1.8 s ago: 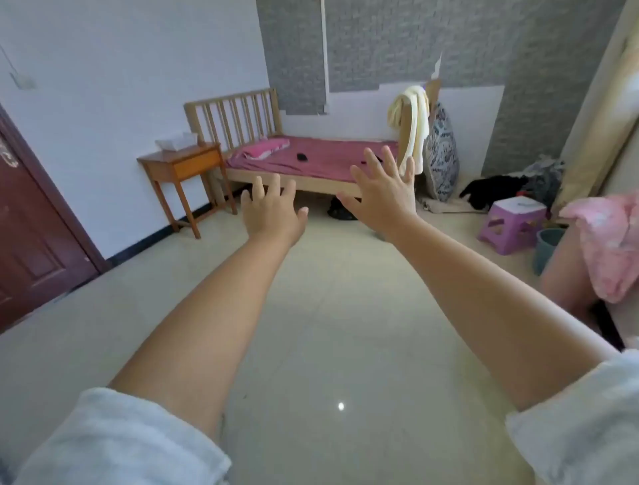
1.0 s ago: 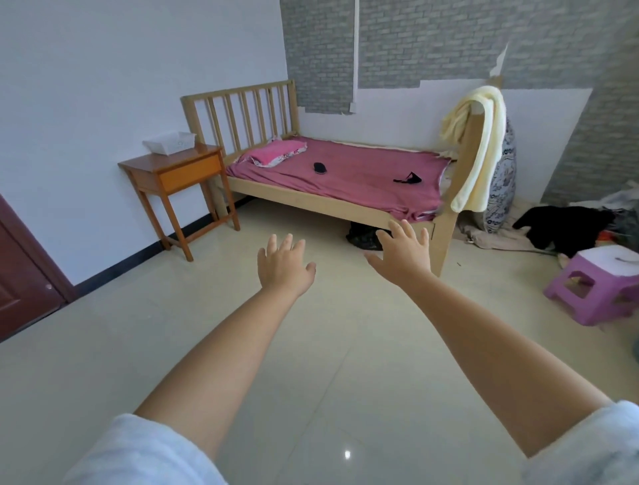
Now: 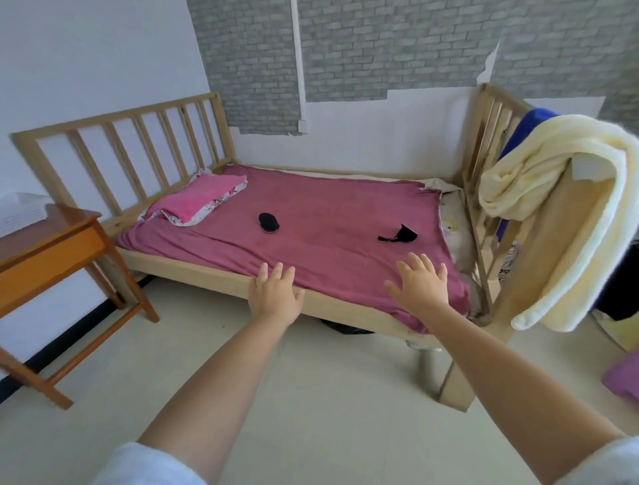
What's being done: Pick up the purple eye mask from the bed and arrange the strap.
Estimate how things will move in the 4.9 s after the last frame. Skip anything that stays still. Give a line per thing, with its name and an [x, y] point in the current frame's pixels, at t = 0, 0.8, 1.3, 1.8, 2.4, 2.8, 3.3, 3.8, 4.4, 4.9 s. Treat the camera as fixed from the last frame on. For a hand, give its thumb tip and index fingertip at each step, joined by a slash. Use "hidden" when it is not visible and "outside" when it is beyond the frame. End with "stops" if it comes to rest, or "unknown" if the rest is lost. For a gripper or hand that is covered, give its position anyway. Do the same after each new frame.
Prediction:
purple eye mask: [404, 234] [404, 234] [404, 234] [402, 240] [402, 178] [409, 120] [408, 100] [398, 93] [381, 94] [384, 98]
left hand: [302, 287]/[291, 263] [353, 202]/[351, 194] [372, 225]/[370, 221] [374, 237]/[369, 239] [398, 171]/[398, 169] [400, 114]/[401, 112] [402, 103]/[405, 88] [397, 100]/[392, 88] [382, 108]/[379, 93] [384, 104]/[379, 87]
right hand: [387, 280]/[399, 262] [403, 208]/[412, 203] [407, 220]/[413, 224] [404, 239]/[409, 236] [406, 176]/[408, 169] [415, 121]/[423, 109] [416, 107]/[424, 90] [407, 105]/[408, 104] [410, 93]/[411, 87] [409, 126]/[409, 117]

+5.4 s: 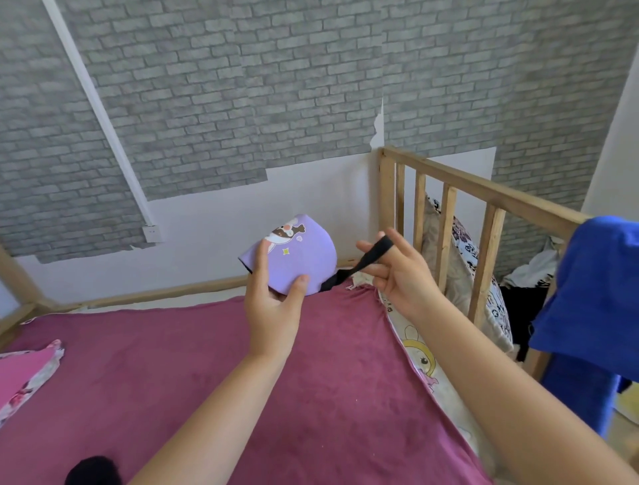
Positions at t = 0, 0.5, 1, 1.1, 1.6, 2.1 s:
purple eye mask: [294, 256] [319, 287] [327, 304] [330, 308] [338, 316] [332, 309]
left hand: [302, 274]/[271, 236] [321, 303]/[306, 255] [321, 321]/[320, 269] [329, 328]/[326, 274] [327, 330]/[333, 275] [329, 322]/[317, 269]
right hand: [375, 238]/[381, 228] [351, 263]/[359, 239] [344, 296]/[349, 261] [348, 295]/[351, 257] [362, 302]/[357, 276] [360, 295]/[359, 288]

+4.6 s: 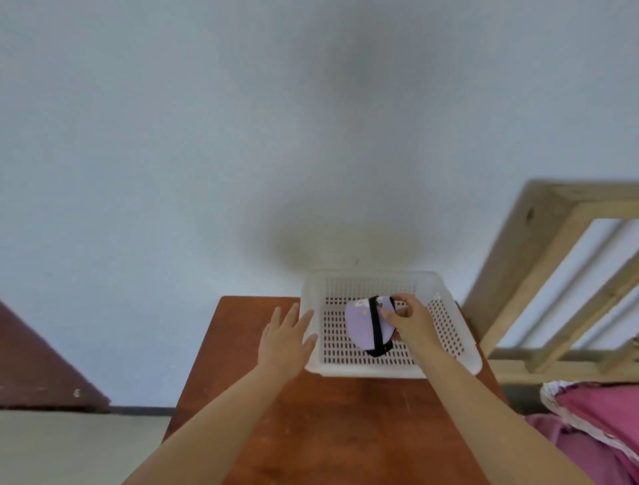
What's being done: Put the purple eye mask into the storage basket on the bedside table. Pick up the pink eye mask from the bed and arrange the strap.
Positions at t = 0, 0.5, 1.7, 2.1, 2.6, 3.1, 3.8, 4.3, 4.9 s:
purple eye mask: [370, 324] [343, 316] [424, 358] hidden hidden hidden hidden hidden hidden
left hand: [316, 330]/[311, 304] [319, 316]/[307, 289] outside unknown
right hand: [384, 311]/[387, 298] [358, 315]/[362, 312] outside unknown

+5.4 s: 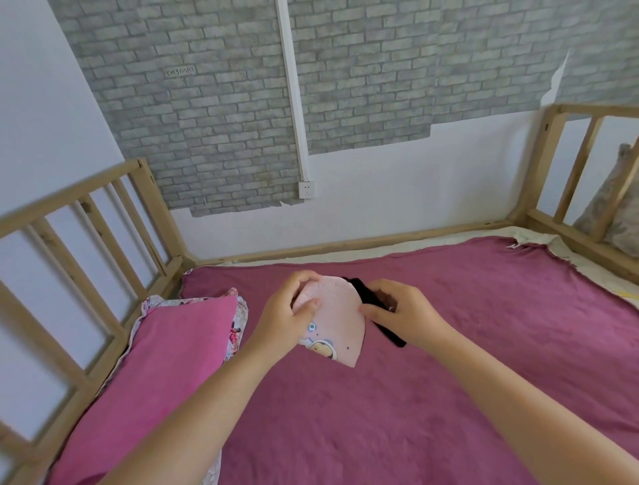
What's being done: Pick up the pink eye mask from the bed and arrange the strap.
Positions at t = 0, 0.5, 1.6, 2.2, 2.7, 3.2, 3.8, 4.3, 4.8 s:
pink eye mask with black lining: [330, 320] [320, 312] [324, 329] [328, 313] [341, 305] [350, 309] [354, 321] [339, 326] [193, 463]
left hand: [319, 298]/[327, 282] [314, 304]/[313, 278] [319, 324]/[334, 300] [322, 309]/[331, 283] [340, 300]/[334, 277] [349, 320]/[332, 273] [337, 318]/[347, 310] [325, 316]/[331, 319] [180, 460]/[152, 427]
right hand: [360, 304]/[357, 299] [368, 301]/[367, 300] [393, 267]/[396, 243] [357, 340]/[373, 337] [363, 320]/[362, 309] [371, 308]/[372, 299] [377, 304]/[383, 308] [357, 304]/[352, 303] [198, 428]/[188, 426]

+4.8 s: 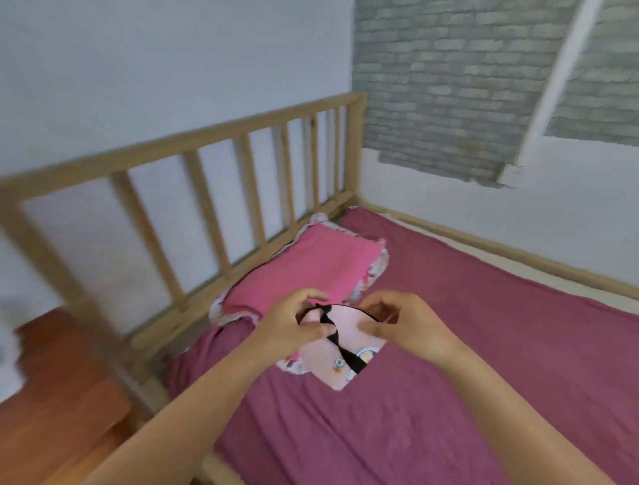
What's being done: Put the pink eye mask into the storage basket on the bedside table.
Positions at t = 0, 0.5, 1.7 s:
pink eye mask with black lining: [340, 345] [45, 425] outside
left hand: [343, 336]/[334, 302] outside outside
right hand: [357, 325]/[355, 318] [78, 403]/[69, 395] outside

